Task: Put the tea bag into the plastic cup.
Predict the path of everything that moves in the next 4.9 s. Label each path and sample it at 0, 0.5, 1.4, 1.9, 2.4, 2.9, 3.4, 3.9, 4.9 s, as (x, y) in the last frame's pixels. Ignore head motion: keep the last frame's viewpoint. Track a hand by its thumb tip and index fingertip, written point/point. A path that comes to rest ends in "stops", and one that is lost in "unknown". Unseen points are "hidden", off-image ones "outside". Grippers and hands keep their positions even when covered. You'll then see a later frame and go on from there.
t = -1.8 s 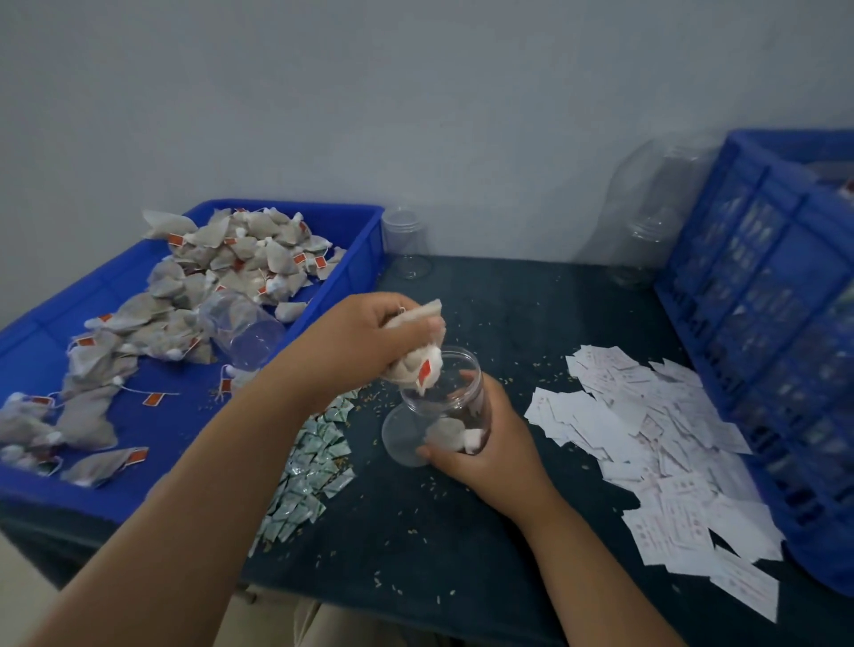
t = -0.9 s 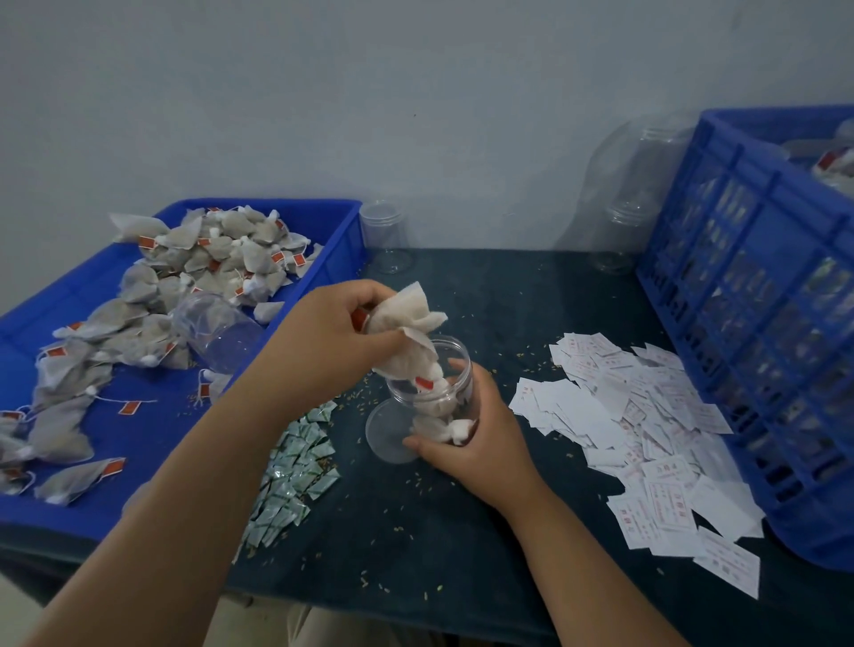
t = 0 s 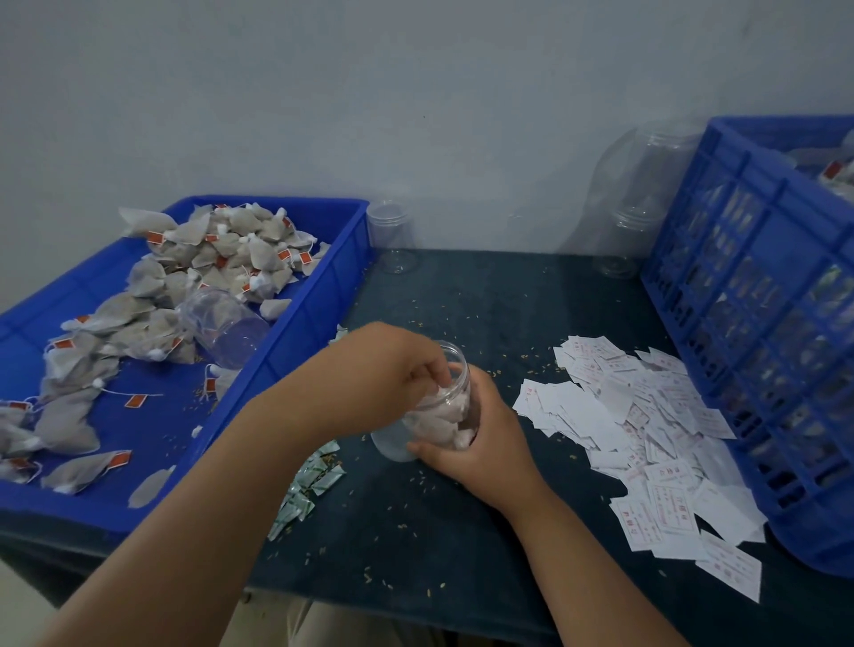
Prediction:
bunch of white tea bags: (223, 382) (223, 382) (212, 387) (223, 380) (196, 345) (356, 308) (411, 359) (440, 395) (447, 384)
left hand: (428, 383)/(447, 383) (267, 318)/(278, 317) (218, 388)/(197, 375) (233, 385)/(206, 387) (226, 339)/(202, 350) (362, 291)/(363, 296) (431, 319)/(409, 333) (441, 380)/(410, 414) (474, 426)/(448, 366)
right hand: (410, 440)/(442, 366) (407, 444)/(434, 371) (398, 456)/(426, 378) (404, 451)/(430, 371) (403, 452)/(429, 374) (401, 449)/(427, 371) (404, 448)/(435, 368) (406, 444)/(437, 375) (418, 438)/(438, 372)

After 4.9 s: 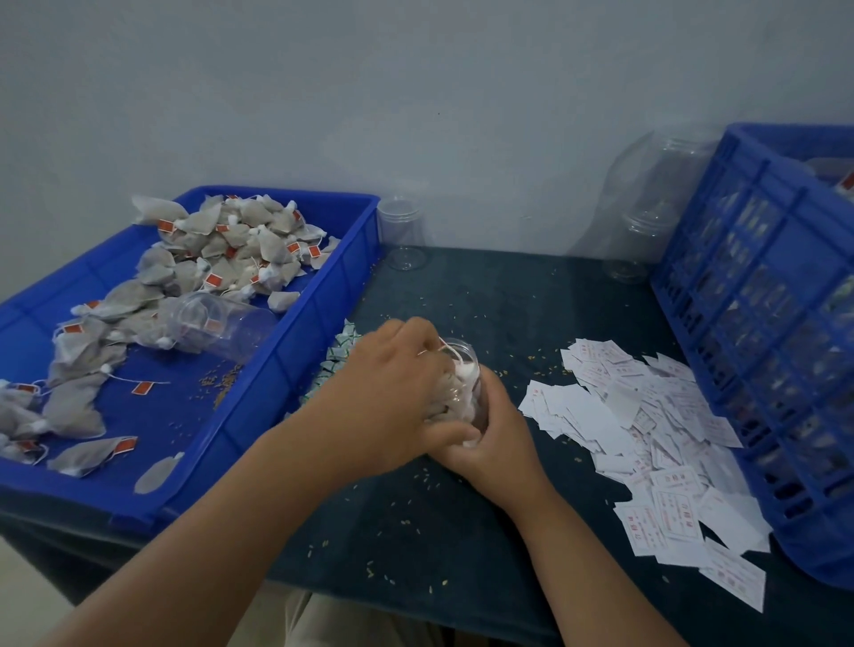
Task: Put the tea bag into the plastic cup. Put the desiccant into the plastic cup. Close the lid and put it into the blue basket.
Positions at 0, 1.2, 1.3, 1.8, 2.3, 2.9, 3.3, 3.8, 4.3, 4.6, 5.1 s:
clear plastic cup: (458, 390) (454, 389) (452, 388) (442, 392) (454, 391) (590, 343) (591, 342) (591, 342) (495, 375) (487, 379) (498, 370)
bunch of white tea bags: (458, 382) (454, 376) (451, 375) (443, 380) (459, 383) (592, 336) (593, 335) (593, 335) (497, 362) (491, 372) (500, 365)
small green desiccant packet: hidden (330, 373) (334, 356) (392, 329) (410, 373) (428, 417) stops
white printed paper slip: hidden hidden hidden hidden hidden hidden (536, 406) (515, 413) (477, 320) (476, 356) (492, 344)
left hand: (483, 424)/(458, 364) (338, 375)/(336, 361) (345, 354)/(337, 343) (381, 309)/(375, 308) (434, 338)/(443, 321) (541, 423)/(550, 407) (537, 422)/(545, 395) (500, 411)/(495, 418) (459, 324)/(466, 319) (470, 362)/(449, 333) (409, 426)/(381, 403)
right hand: (425, 435)/(446, 370) (426, 429)/(458, 366) (426, 429)/(456, 367) (415, 434)/(449, 367) (418, 428)/(457, 361) (542, 355)/(608, 326) (543, 353)/(609, 326) (543, 355)/(605, 327) (462, 403)/(503, 342) (456, 413)/(495, 346) (465, 406)/(508, 348)

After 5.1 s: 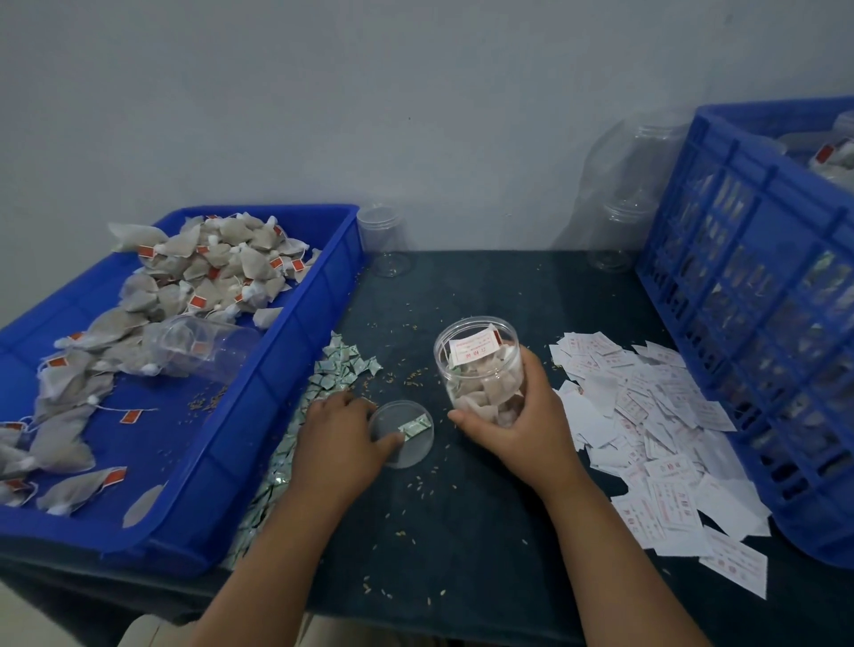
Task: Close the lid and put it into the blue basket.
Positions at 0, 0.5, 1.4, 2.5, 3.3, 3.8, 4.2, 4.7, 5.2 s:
clear plastic cup: (482, 372) (481, 372) (452, 404) (450, 470) (446, 404) (441, 401) (471, 420) outside outside
round translucent lid: (402, 434) (396, 436) (436, 377) (436, 394) (433, 368) (431, 373) (479, 392) outside outside
small green desiccant packet: (415, 427) (407, 446) hidden hidden hidden hidden hidden (409, 409) (409, 409)
white printed paper slip: (474, 347) (474, 346) hidden hidden (433, 376) (431, 381) hidden hidden hidden
left hand: (400, 435)/(371, 414) (373, 406)/(369, 412) (479, 411)/(472, 333) (490, 409)/(483, 410) (487, 382)/(431, 311) (475, 399)/(434, 315) (472, 343)/(470, 303) (757, 281)/(789, 252) (822, 295)/outside
right hand: (450, 411)/(491, 349) (450, 413)/(486, 351) (420, 448)/(442, 370) (434, 469)/(414, 426) (421, 445)/(434, 385) (413, 452)/(433, 376) (446, 441)/(446, 342) outside (835, 102)/outside

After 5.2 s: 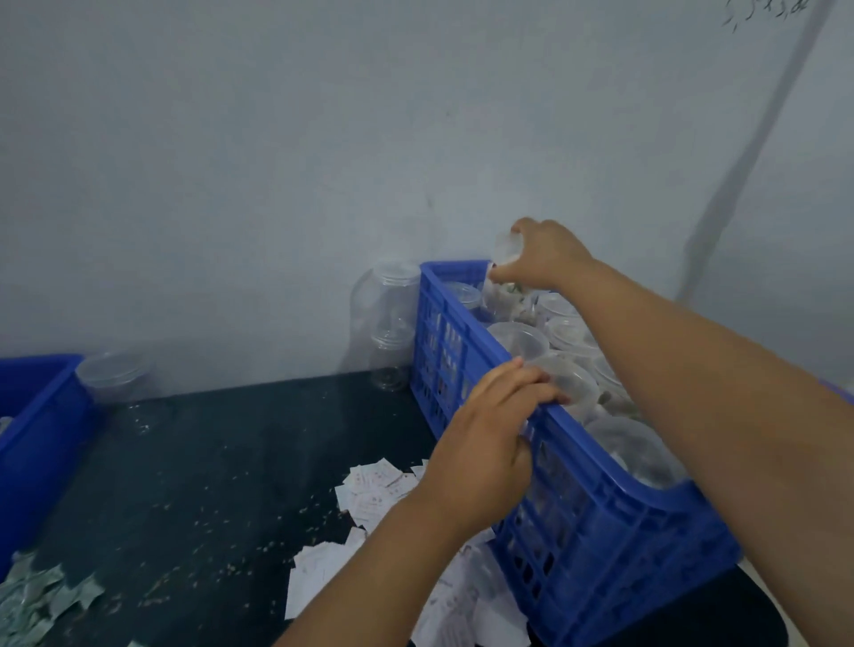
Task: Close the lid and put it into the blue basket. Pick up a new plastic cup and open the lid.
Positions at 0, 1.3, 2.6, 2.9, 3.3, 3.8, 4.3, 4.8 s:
clear plastic cup: (507, 277) (497, 293) stops
round translucent lid: (514, 245) (478, 294) hidden hidden hidden hidden hidden hidden
clear plastic cup: (127, 394) (127, 394) (106, 411) (135, 442) (207, 593) (219, 635) (181, 645) (234, 594)
round translucent lid: (115, 367) (115, 367) (98, 379) (130, 398) (224, 547) (181, 643) (131, 644) (33, 622)
left hand: (503, 432)/(557, 394) (449, 473)/(442, 422) (141, 582)/(153, 599) (137, 599)/(162, 577) (129, 575)/(166, 593) outside/(233, 570) (131, 579)/(128, 604) (33, 584)/(81, 623)
right hand: (493, 275)/(516, 234) (318, 462)/(313, 424) (75, 420)/(136, 383) (96, 445)/(160, 395) (189, 642)/(245, 524) outside/(208, 592) outside/(201, 581) outside/(268, 537)

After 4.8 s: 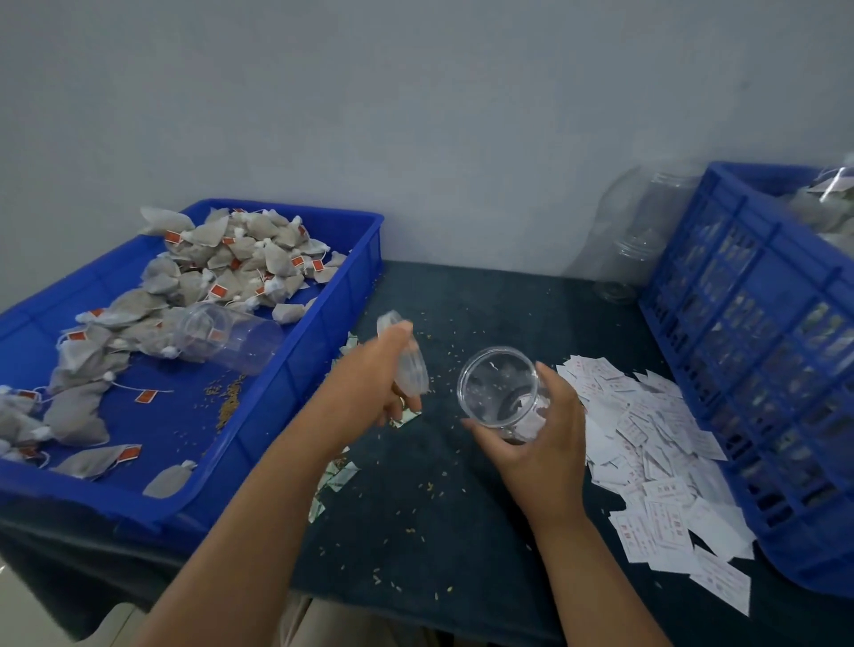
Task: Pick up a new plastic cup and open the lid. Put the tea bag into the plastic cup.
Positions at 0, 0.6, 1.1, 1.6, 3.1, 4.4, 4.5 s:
clear plastic cup: (504, 395) (503, 402) (478, 409) (480, 406) (480, 412) (487, 412) (491, 413)
round translucent lid: (404, 354) (444, 438) (434, 441) stops
bunch of white tea bags: (149, 336) (149, 336) (141, 336) (176, 338) (442, 389) (483, 395) (486, 408)
left hand: (411, 329)/(415, 371) (436, 394)/(422, 373) (125, 382)/(109, 364) (205, 353)/(176, 346) (474, 355)/(471, 366) (503, 338)/(489, 358) (506, 365)/(494, 380)
right hand: (466, 424)/(531, 367) (463, 441)/(525, 369) (451, 459)/(494, 377) (459, 462)/(494, 378) (443, 450)/(481, 376) (448, 442)/(483, 377) (450, 438)/(486, 374)

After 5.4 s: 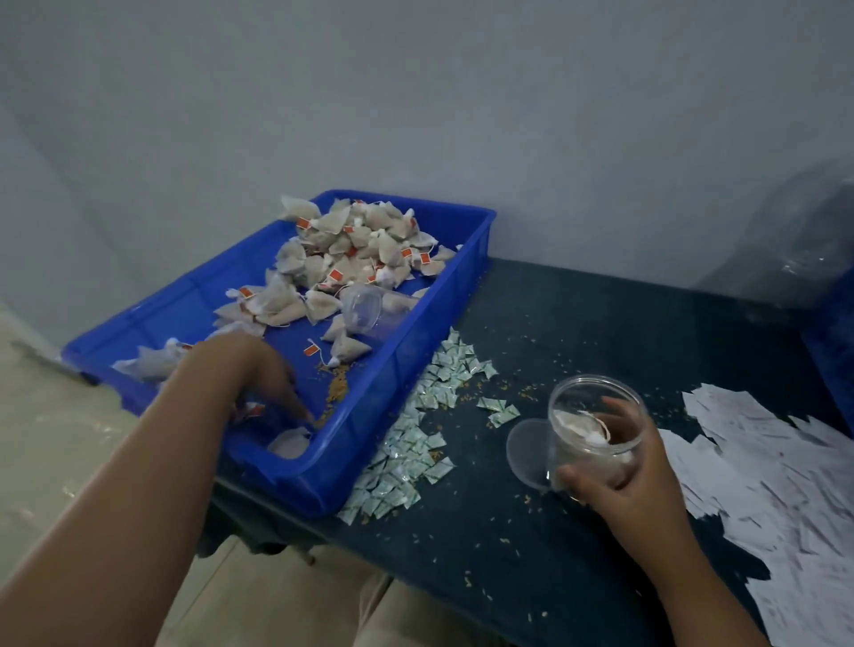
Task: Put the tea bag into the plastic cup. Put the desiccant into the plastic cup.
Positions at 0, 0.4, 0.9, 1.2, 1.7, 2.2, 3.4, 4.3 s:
bunch of white tea bags: (346, 344) (346, 344) (343, 346) (347, 351) (475, 306) (591, 371) (592, 431) (593, 428)
left hand: (313, 422)/(291, 384) (286, 451)/(310, 450) (332, 334)/(331, 333) (354, 361)/(334, 363) (487, 305)/(483, 301) (614, 347)/(615, 357) (531, 385)/(558, 376) (502, 375)/(501, 370)
right hand: (551, 484)/(594, 402) (537, 474)/(594, 409) (556, 477)/(594, 407) (555, 478)/(594, 403) (553, 480)/(591, 403) (556, 459)/(598, 393) (557, 466)/(598, 398) (560, 466)/(598, 401)

